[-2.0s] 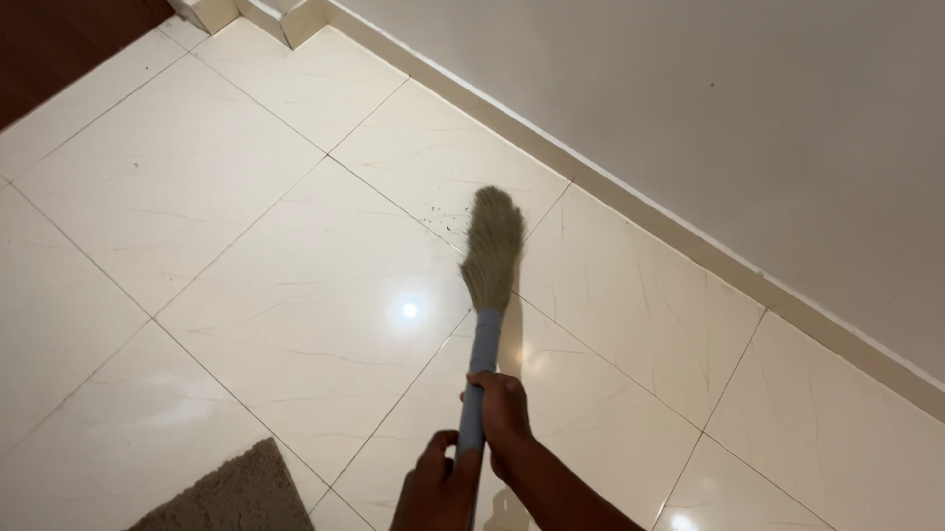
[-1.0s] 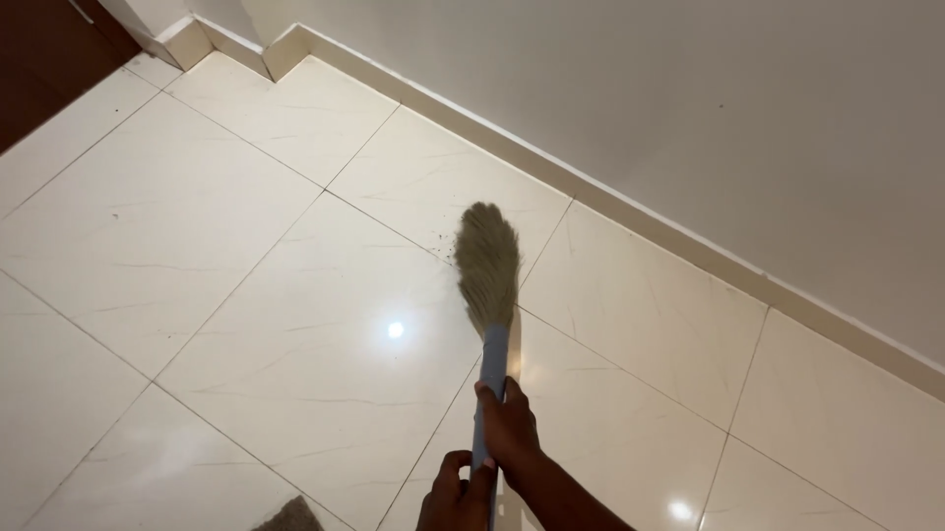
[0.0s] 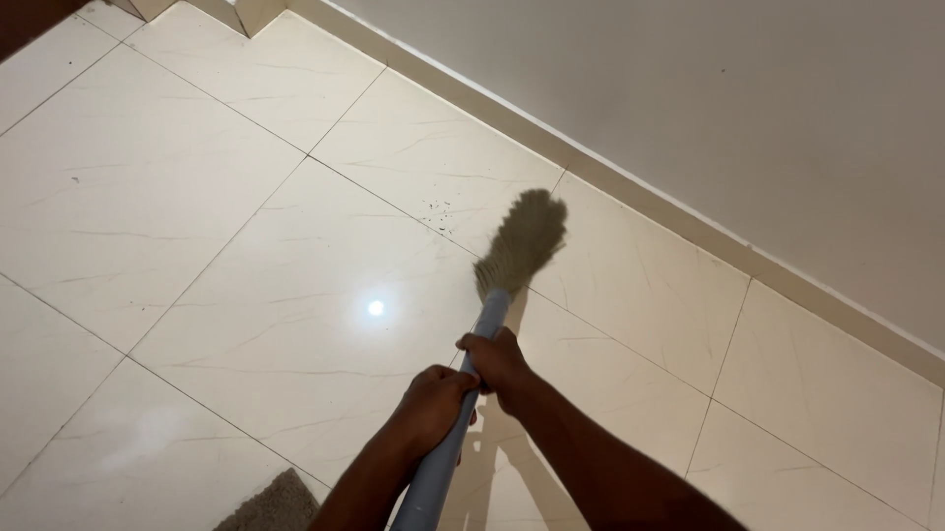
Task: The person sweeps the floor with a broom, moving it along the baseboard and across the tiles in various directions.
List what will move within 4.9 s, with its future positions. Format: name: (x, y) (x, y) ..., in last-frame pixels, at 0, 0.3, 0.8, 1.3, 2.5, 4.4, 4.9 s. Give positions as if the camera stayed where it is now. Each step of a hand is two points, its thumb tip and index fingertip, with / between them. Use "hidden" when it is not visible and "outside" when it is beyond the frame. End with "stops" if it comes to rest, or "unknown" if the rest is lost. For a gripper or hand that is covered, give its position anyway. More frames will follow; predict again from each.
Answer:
grass broom with blue handle: (495, 301) (505, 263) (507, 319) (518, 300) (561, 305) (508, 324) (506, 322)
left hand: (471, 376)/(469, 393) (479, 353)/(473, 362) (478, 402)/(475, 409) (509, 406)/(504, 410) (556, 417)/(544, 422) unknown
right hand: (460, 340)/(473, 348) (469, 314)/(483, 314) (473, 366)/(494, 359) (489, 364)/(513, 338) (528, 377)/(556, 341) (475, 386)/(513, 352) (477, 382)/(506, 352)

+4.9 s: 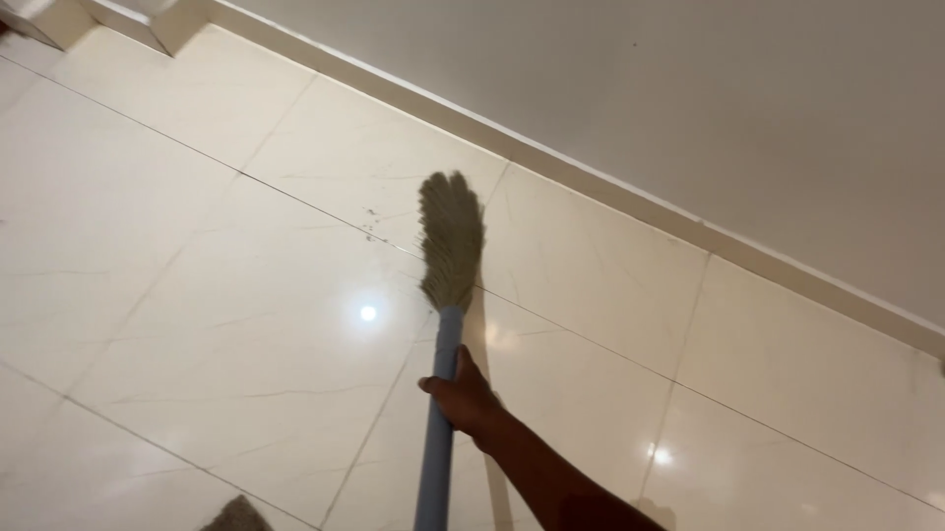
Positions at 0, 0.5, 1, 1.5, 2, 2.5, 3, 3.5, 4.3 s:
grass broom with blue handle: (450, 319) (469, 321) (451, 318) (447, 315) (449, 299) (459, 327) (463, 319) (524, 357) (479, 339)
right hand: (422, 383)/(456, 349) (444, 384)/(469, 356) (428, 379)/(447, 364) (424, 376)/(448, 362) (442, 385)/(461, 350) (426, 383)/(449, 374) (446, 386)/(464, 359) (496, 417)/(513, 400) (458, 411)/(490, 375)

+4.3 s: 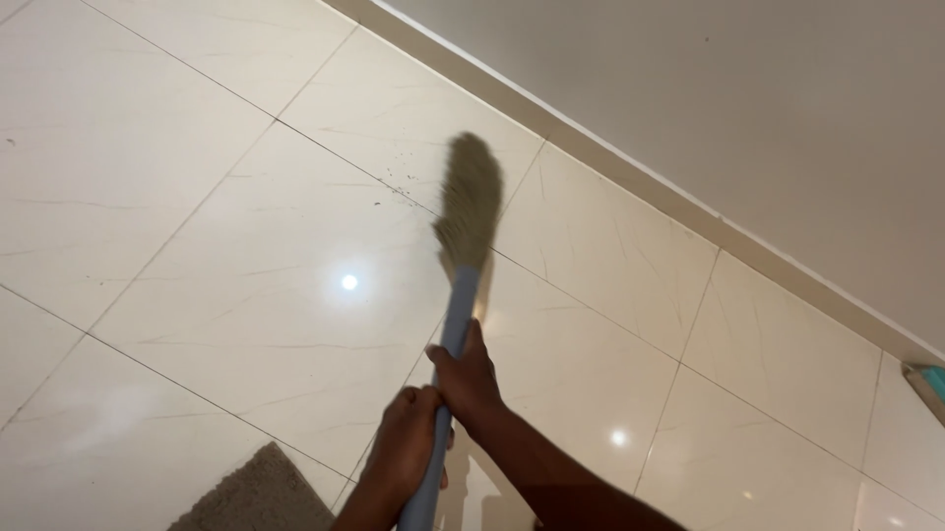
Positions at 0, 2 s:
grass broom with blue handle: (465, 280) (357, 244)
right hand: (432, 349)/(470, 322) (320, 329)/(376, 298)

